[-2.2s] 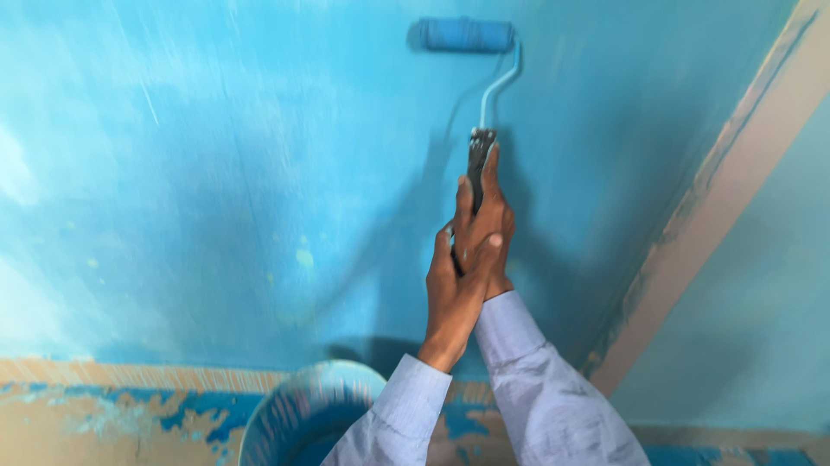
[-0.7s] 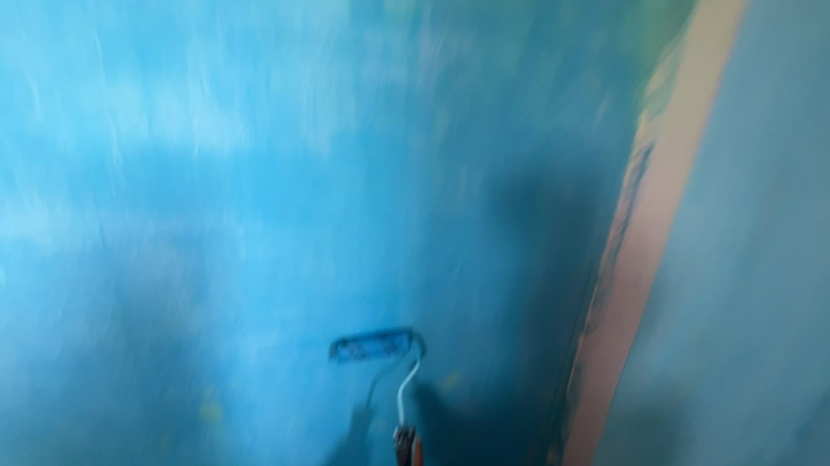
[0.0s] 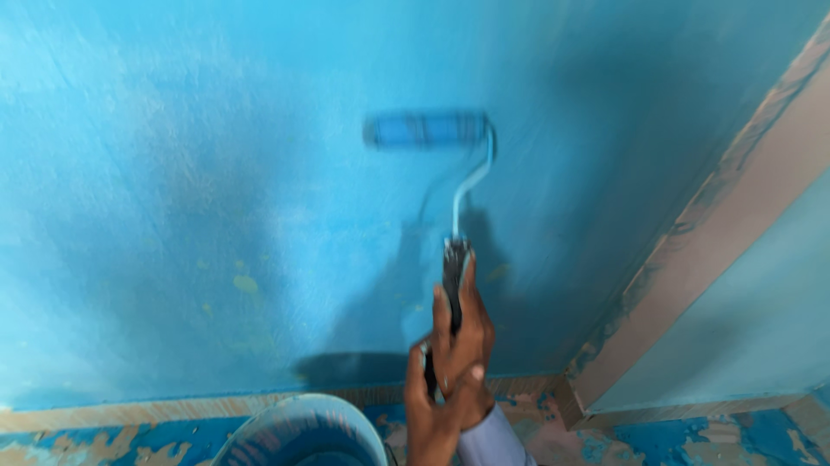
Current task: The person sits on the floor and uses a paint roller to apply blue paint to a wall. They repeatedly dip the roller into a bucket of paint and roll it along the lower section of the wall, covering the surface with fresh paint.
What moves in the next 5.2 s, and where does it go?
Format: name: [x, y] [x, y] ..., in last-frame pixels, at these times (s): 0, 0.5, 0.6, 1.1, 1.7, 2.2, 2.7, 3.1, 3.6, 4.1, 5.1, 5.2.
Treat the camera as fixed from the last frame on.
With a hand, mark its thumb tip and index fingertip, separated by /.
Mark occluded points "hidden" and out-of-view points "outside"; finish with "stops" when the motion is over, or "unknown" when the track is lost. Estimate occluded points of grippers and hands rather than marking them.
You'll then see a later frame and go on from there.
blue paint roller with black handle: [459, 197] [447, 381] [446, 380] [464, 253] [465, 252] [472, 298] [469, 277] [452, 339] [454, 324] [453, 325] [455, 308] [457, 302]
left hand: [475, 362]/[449, 336] outside/[464, 433] outside/[464, 436] [480, 415]/[451, 388] [478, 412]/[443, 358] [487, 433]/[453, 373] [470, 427]/[455, 373] [455, 421]/[448, 428] [448, 418]/[446, 418] [451, 421]/[440, 422] [449, 403]/[447, 392] [449, 401]/[447, 389]
right hand: [440, 289]/[474, 252] [443, 445]/[460, 415] [441, 448]/[460, 418] [450, 344]/[477, 313] [447, 335]/[479, 301] [455, 360]/[484, 329] [450, 361]/[482, 327] [437, 410]/[464, 377] [432, 408]/[461, 372] [434, 412]/[462, 376] [439, 388]/[467, 358] [439, 385]/[467, 356]

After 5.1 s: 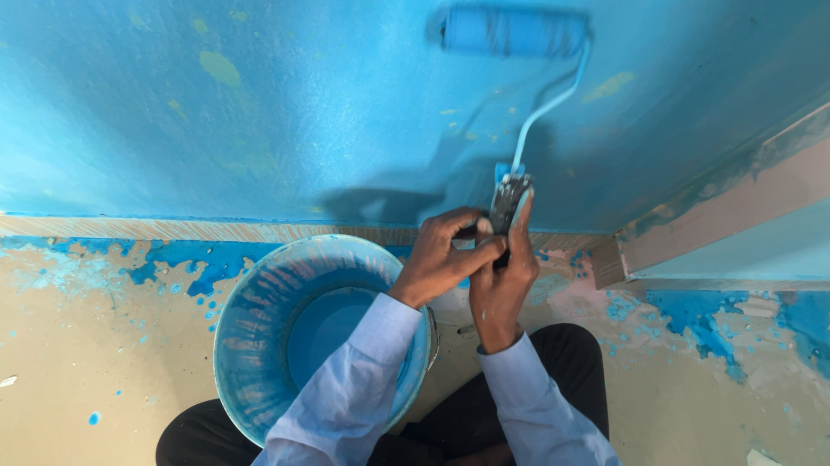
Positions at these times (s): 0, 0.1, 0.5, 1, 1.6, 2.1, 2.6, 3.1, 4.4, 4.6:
blue paint roller with black handle: [524, 129] [528, 122] [492, 207] [501, 195] [503, 193] [475, 255] [523, 184] [537, 150] [513, 79] [501, 96]
left hand: [497, 246]/[492, 234] [497, 244]/[493, 231] [482, 296]/[455, 293] [492, 292]/[464, 290] [503, 298]/[486, 291] [474, 318]/[469, 307] [514, 286]/[498, 272] [525, 259]/[503, 239] [486, 194]/[474, 176] [475, 204]/[465, 189]
right hand: [485, 228]/[527, 197] [485, 225]/[527, 194] [469, 281]/[500, 250] [473, 279]/[508, 246] [490, 289]/[519, 252] [458, 318]/[489, 283] [496, 280]/[532, 241] [505, 241]/[547, 202] [463, 189]/[515, 148] [455, 202]/[503, 157]

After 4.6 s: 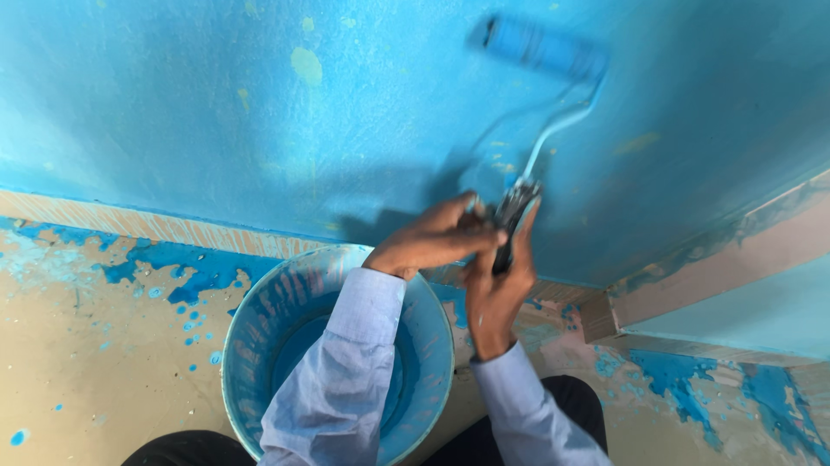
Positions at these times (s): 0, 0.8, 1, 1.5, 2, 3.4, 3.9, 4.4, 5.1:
blue paint roller with black handle: [541, 140] [534, 94] [517, 94] [495, 82] [459, 110] [399, 127] [394, 169] [407, 210] [432, 226]
left hand: [506, 232]/[490, 220] [485, 195]/[480, 197] [473, 195]/[467, 196] [457, 166]/[449, 174] [442, 209]/[433, 208] [373, 219]/[368, 207] [380, 248]/[379, 245] [402, 281]/[393, 287] [427, 299]/[411, 306]
right hand: [491, 226]/[537, 192] [481, 182]/[530, 151] [467, 182]/[515, 148] [455, 153]/[506, 111] [420, 204]/[464, 159] [364, 241]/[414, 192] [367, 266]/[402, 227] [385, 292]/[416, 250] [409, 305]/[430, 275]

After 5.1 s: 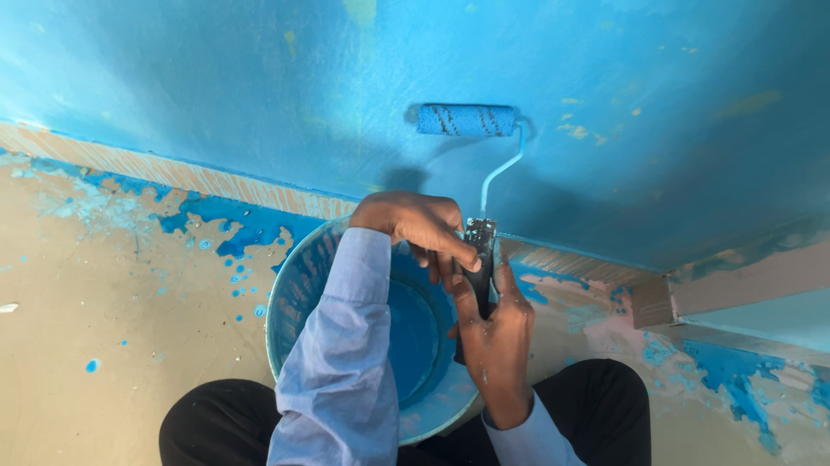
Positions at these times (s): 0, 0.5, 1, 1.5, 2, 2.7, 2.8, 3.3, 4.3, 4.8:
blue paint roller with black handle: [485, 192] [539, 110] [572, 129] [551, 189] [585, 168] [599, 123] [595, 127] [623, 75] [511, 161] [478, 210]
white plastic paint bucket: [381, 330] [381, 330] [381, 330] [381, 330] [381, 330] [381, 330] [381, 330] [381, 330] [373, 302] [366, 307]
left hand: [474, 269]/[455, 274] [494, 205]/[495, 203] [534, 211]/[525, 221] [533, 255]/[509, 264] [559, 246]/[538, 260] [565, 204]/[548, 220] [564, 200]/[545, 216] [574, 168]/[566, 202] [456, 359]/[433, 365] [442, 383]/[423, 381]
right hand: [456, 274]/[480, 244] [488, 216]/[525, 172] [528, 221]/[561, 181] [517, 270]/[544, 236] [546, 266]/[578, 229] [548, 225]/[593, 184] [544, 221]/[592, 178] [563, 190]/[612, 138] [457, 257]/[477, 220] [435, 290]/[456, 251]

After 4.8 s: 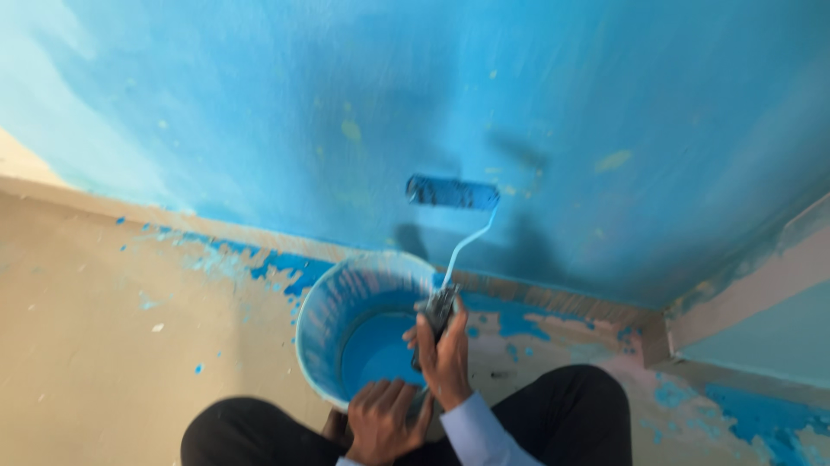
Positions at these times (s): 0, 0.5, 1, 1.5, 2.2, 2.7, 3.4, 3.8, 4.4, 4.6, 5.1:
blue paint roller with black handle: [454, 256] [457, 270] [452, 246] [502, 287] [497, 384] [421, 351] [425, 382] hidden hidden hidden hidden
white plastic paint bucket: [372, 331] [387, 328] [379, 318] [421, 338] [389, 346] [368, 345] [372, 340] [368, 336] [348, 331] stops
left hand: [428, 395]/[413, 393] [440, 394]/[425, 397] [422, 367]/[414, 361] [351, 333]/[343, 297] [344, 371]/[339, 320] [347, 391]/[342, 338] [359, 395]/[360, 344] [354, 391]/[355, 345] [329, 387]/[325, 339] stops
right hand: [420, 317]/[441, 289] [429, 323]/[450, 298] [431, 303]/[453, 278] [460, 355]/[484, 329] outside/[526, 443] [445, 382]/[435, 345] [420, 383]/[426, 373] [404, 347]/[406, 335] [410, 351]/[406, 339] [418, 357]/[412, 343] [400, 350]/[398, 338]

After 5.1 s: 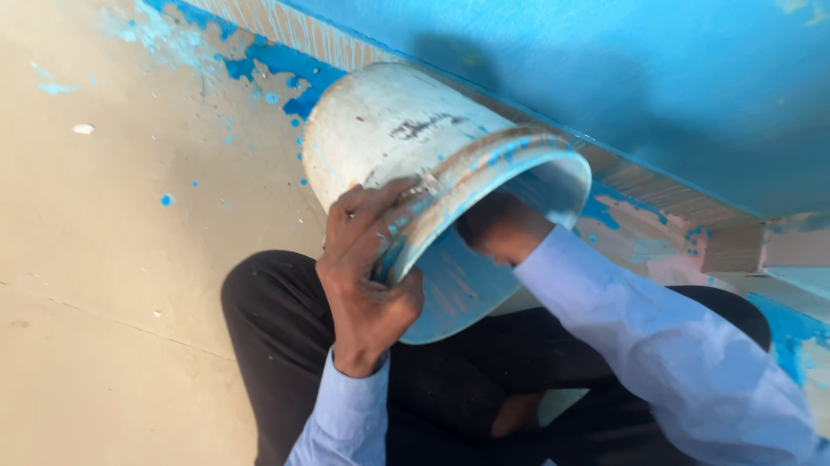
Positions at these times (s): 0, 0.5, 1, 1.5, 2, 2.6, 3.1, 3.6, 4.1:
white plastic paint bucket: [441, 189] [457, 188] [446, 190] [432, 190] [441, 190] [451, 192] [449, 193] [458, 197] [459, 195]
left hand: [407, 263]/[421, 200] [464, 286]/[484, 228] [414, 272]/[425, 207] [405, 273]/[417, 206] [408, 277]/[419, 210] [413, 279]/[425, 213] [413, 279]/[429, 211] [421, 280]/[440, 213] [419, 283]/[435, 218]
right hand: [458, 211]/[453, 194] [472, 238]/[464, 212] [465, 234]/[471, 221] [476, 247]/[480, 229] [469, 246]/[476, 233] [466, 248]/[475, 235] [481, 253]/[485, 213] [474, 260]/[486, 252] [467, 251]/[474, 244]

